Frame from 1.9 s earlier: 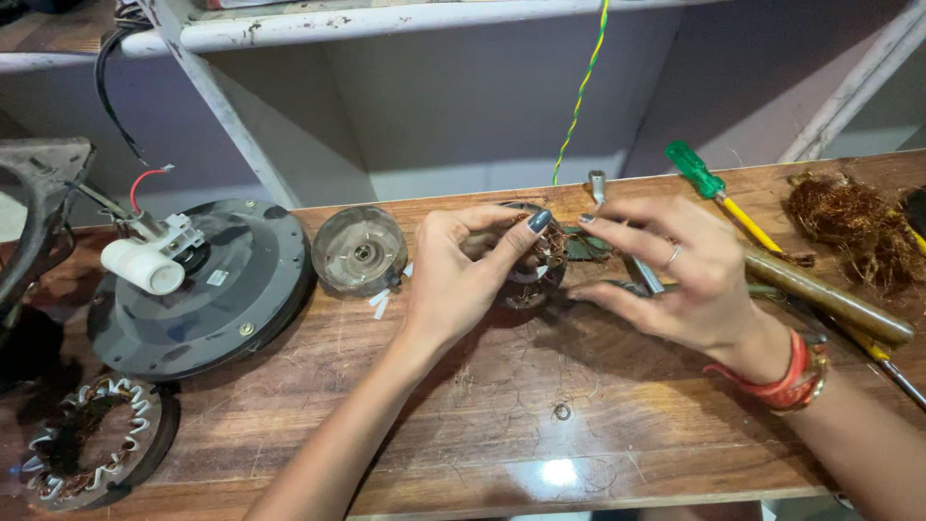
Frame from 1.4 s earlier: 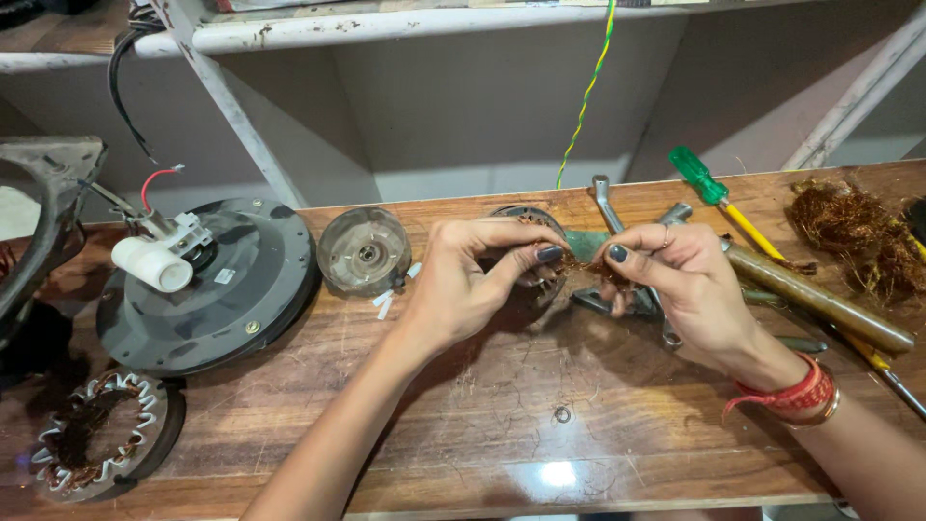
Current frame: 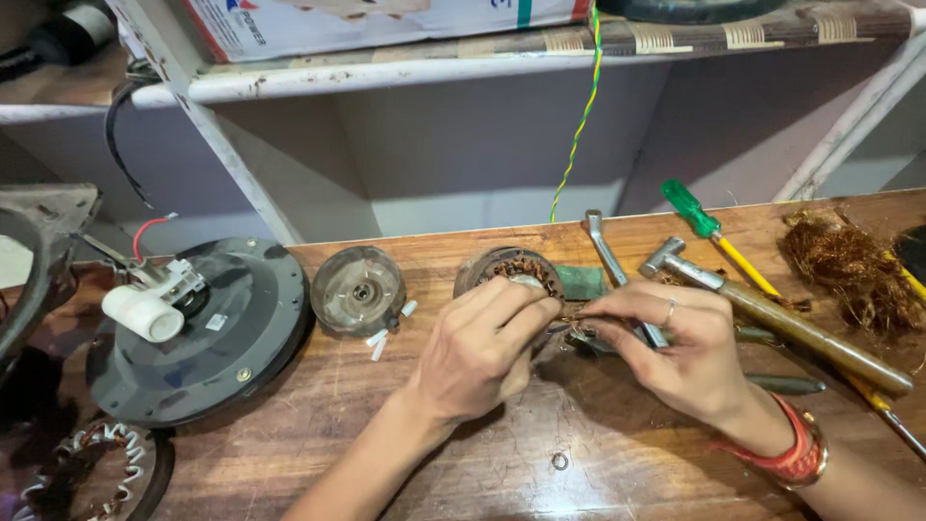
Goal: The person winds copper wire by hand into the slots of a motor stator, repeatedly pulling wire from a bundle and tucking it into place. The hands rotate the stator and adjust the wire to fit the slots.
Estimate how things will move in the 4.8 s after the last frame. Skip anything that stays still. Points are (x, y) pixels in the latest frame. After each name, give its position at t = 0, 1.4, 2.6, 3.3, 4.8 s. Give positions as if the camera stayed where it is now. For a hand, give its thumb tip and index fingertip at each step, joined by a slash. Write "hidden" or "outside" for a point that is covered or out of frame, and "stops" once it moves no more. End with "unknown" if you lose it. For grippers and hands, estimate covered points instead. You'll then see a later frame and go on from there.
small bunch of copper wire: (570, 314) (589, 310) (571, 317) (570, 312) hidden
left hand: (528, 340)/(551, 305) (570, 333)/(583, 279) (557, 321)/(567, 308) (534, 326)/(570, 283) (542, 314)/(564, 279)
right hand: (603, 328)/(596, 310) (610, 297)/(594, 290) (595, 334)/(580, 327) (596, 317)/(583, 309) (685, 91)/(636, 27)

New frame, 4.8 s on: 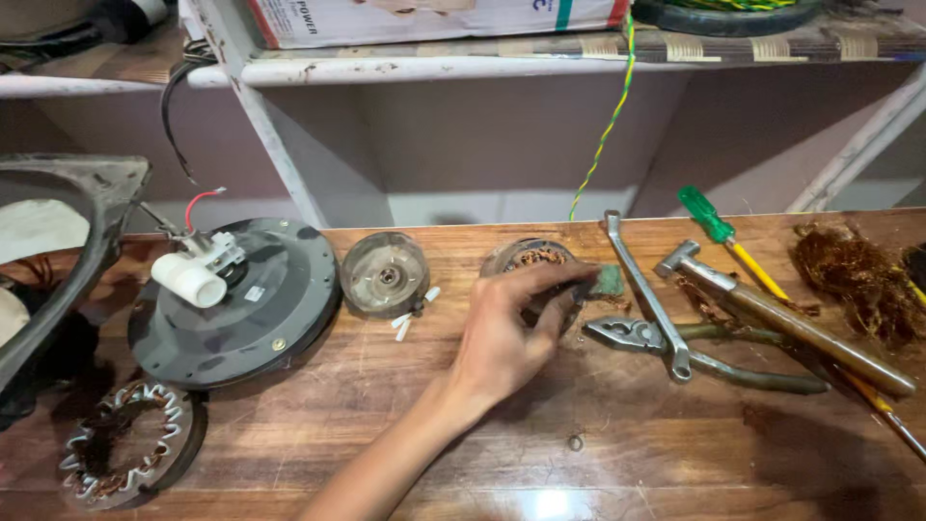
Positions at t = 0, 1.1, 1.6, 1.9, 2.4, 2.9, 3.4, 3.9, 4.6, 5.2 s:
small motor stator with copper windings: (531, 269) (535, 277) (542, 287) (545, 284) (545, 287) (547, 286) (549, 294) (548, 291) (541, 280) (549, 292)
small bunch of copper wire: hidden (578, 281) (575, 282) (553, 269) (551, 272) (574, 283) (576, 286) (578, 288) (527, 301) (557, 298)
left hand: (565, 298)/(587, 266) (563, 275)/(573, 264) (557, 283)/(565, 265) (565, 280)/(550, 280) (559, 277)/(561, 260) (533, 300)/(556, 268) (534, 276)/(540, 269) (534, 274)/(541, 261) (586, 363)/(565, 213) (546, 265)/(547, 224)
right hand: (717, 87)/(676, 28) (610, 281)/(591, 282) (595, 298)/(585, 277) (601, 292)/(597, 279) (604, 291)/(594, 273) (604, 303)/(586, 285) (617, 294)/(613, 270) (609, 309)/(591, 295) (586, 319)/(579, 310) (627, 285)/(613, 301)

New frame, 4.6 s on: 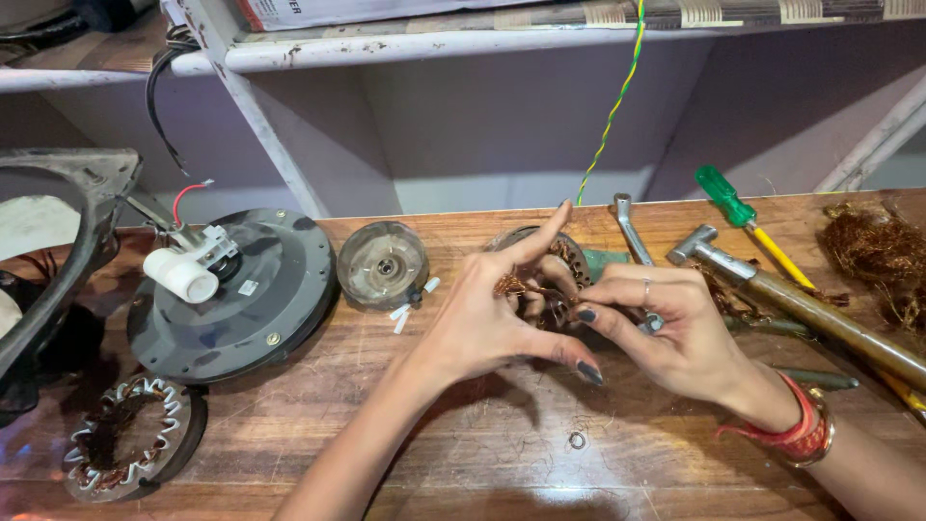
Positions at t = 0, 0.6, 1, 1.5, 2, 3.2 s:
small bunch of copper wire: (527, 294) (560, 290) (581, 288) (582, 277) (589, 279) (582, 272)
left hand: (588, 361)/(568, 199) (545, 256)/(544, 212) (521, 273)/(537, 246) (534, 265)/(532, 284) (527, 280)/(548, 250) (520, 281)/(534, 251)
right hand: (590, 313)/(583, 303) (636, 276)/(621, 293) (617, 300)/(630, 329) (622, 284)/(614, 275) (628, 288)/(637, 316) (630, 286)/(639, 312)

